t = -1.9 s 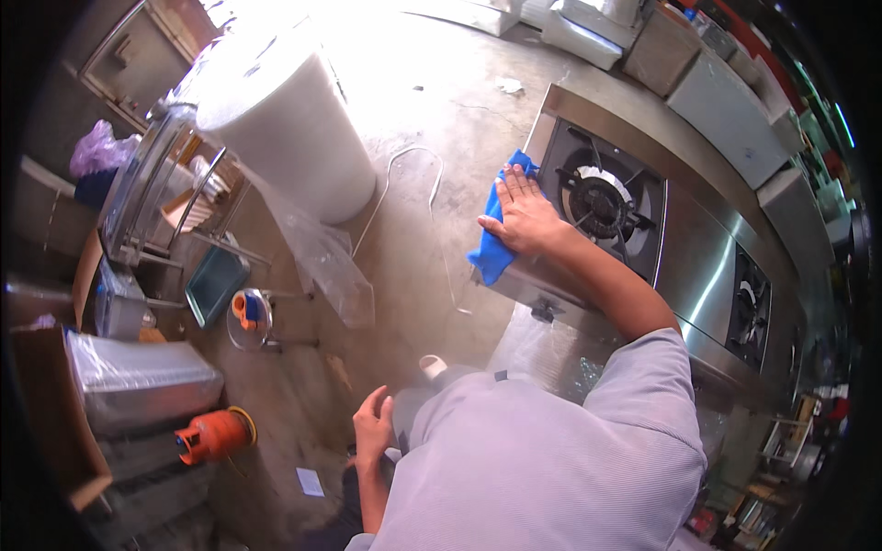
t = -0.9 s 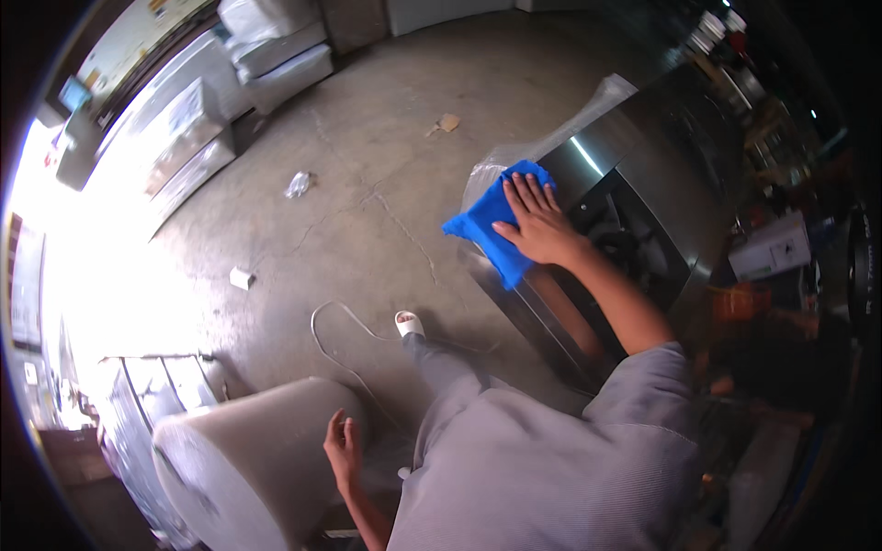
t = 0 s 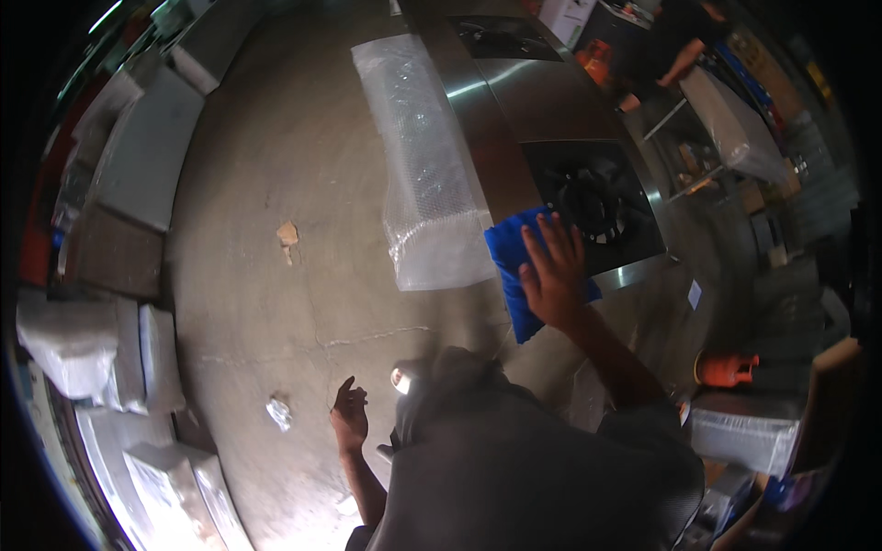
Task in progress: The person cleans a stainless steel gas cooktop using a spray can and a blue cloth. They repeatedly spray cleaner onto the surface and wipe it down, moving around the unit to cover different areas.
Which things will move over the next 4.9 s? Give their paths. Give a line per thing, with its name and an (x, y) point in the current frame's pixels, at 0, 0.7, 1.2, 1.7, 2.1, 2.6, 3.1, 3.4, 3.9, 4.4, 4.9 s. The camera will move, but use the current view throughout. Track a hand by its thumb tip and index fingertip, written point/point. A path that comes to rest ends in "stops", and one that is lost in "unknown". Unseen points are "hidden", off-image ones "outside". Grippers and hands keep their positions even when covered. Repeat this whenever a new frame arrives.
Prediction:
blue cloth: (537, 270) (493, 152) (454, 72) (462, 83) (429, 24) outside (413, 5) (413, 6) outside outside (413, 3)
left hand: (359, 392)/(352, 378) (317, 308)/(319, 299) (309, 220)/(315, 216) (280, 235)/(280, 240) (294, 180)/(296, 183) (290, 141)/(293, 147) (312, 100)/(313, 105) (383, 6)/outside (406, 1)/outside outside (394, 3)/outside
right hand: (517, 274)/(524, 231) (464, 150)/(473, 119) (430, 72)/(440, 51) (443, 92)/(452, 67) (414, 27)/(419, 11) outside (401, 15)/(410, 1) (392, 19)/(410, 4) outside outside (393, 9)/outside

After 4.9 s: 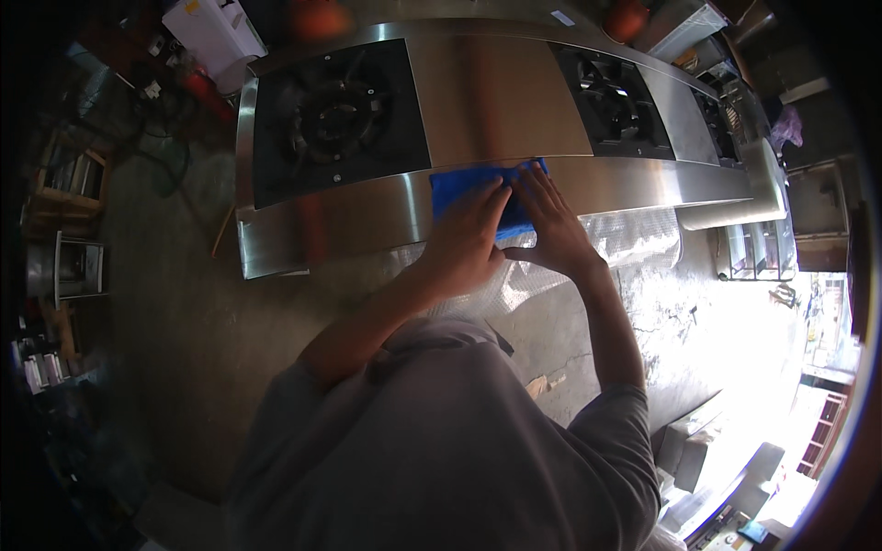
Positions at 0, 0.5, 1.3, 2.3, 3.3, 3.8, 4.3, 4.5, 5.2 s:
blue cloth: (489, 202) (438, 209) (304, 235) (564, 200) (410, 208) (529, 189) (625, 182) (647, 182) (709, 184)
left hand: (503, 244)/(504, 191) (441, 249)/(438, 191) (314, 275)/(296, 217) (559, 230)/(571, 179) (415, 252)/(404, 185) (528, 229)/(535, 170) (614, 214)/(629, 167) (637, 210)/(652, 169) (705, 204)/(716, 176)
right hand: (500, 250)/(514, 177) (446, 244)/(448, 183) (318, 253)/(305, 215) (566, 230)/(580, 175) (423, 235)/(418, 186) (547, 213)/(547, 173) (638, 197)/(644, 170) (658, 195)/(663, 170) (714, 197)/(720, 174)

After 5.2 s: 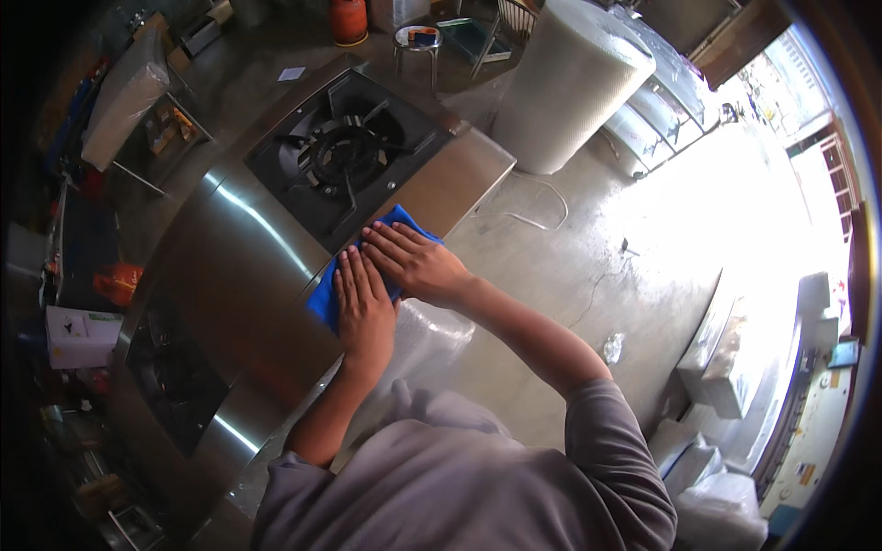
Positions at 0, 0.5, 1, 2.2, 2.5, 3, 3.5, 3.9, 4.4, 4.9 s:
blue cloth: (372, 267) (443, 193) (456, 176) (298, 355) (260, 392) (217, 464) (187, 510) (178, 526) (193, 506) (183, 456)
left hand: (395, 298)/(362, 252) (453, 221)/(437, 179) (471, 194)/(457, 161) (324, 382)/(283, 350) (302, 420)/(255, 389) (246, 482)/(207, 460) (211, 520)/(177, 506) (200, 534)/(169, 522) (218, 520)/(185, 503) (196, 464)/(165, 439)
right hand: (394, 279)/(365, 244) (464, 226)/(441, 165) (481, 179)/(461, 150) (319, 371)/(279, 338) (284, 397)/(255, 382) (235, 471)/(209, 460) (201, 517)/(181, 509) (189, 532)/(172, 528) (217, 524)/(185, 495) (194, 476)/(166, 433)

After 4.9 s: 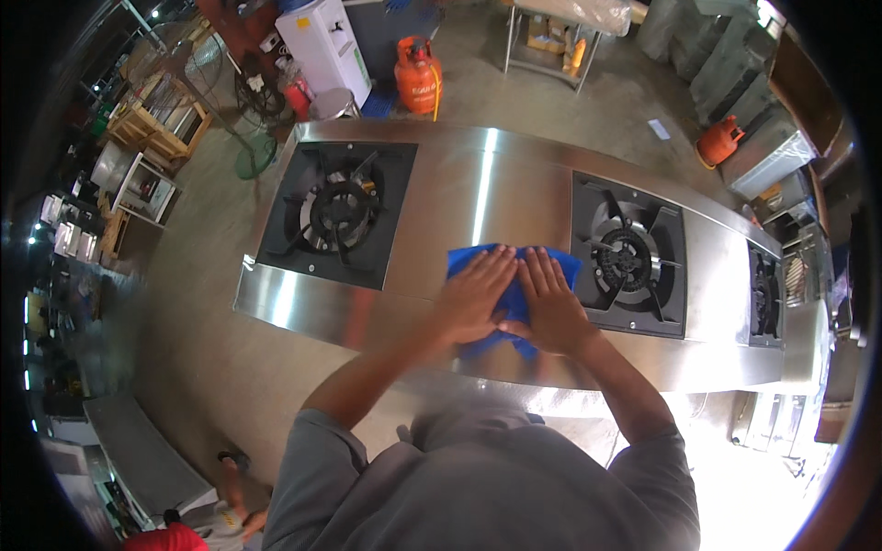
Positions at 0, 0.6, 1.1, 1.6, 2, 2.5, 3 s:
blue cloth: (511, 296) (486, 272) (451, 234) (540, 221) (455, 187) (504, 326) (607, 360)
left hand: (502, 314)/(511, 258) (483, 289)/(488, 234) (447, 248)/(448, 192) (540, 236)/(544, 186) (451, 197)/(451, 150) (490, 354)/(518, 293) (584, 395)/(619, 343)
right hand: (499, 324)/(525, 259) (482, 308)/(501, 238) (440, 268)/(462, 199) (530, 255)/(553, 190) (447, 215)/(471, 155) (478, 381)/(527, 303) (584, 415)/(627, 338)

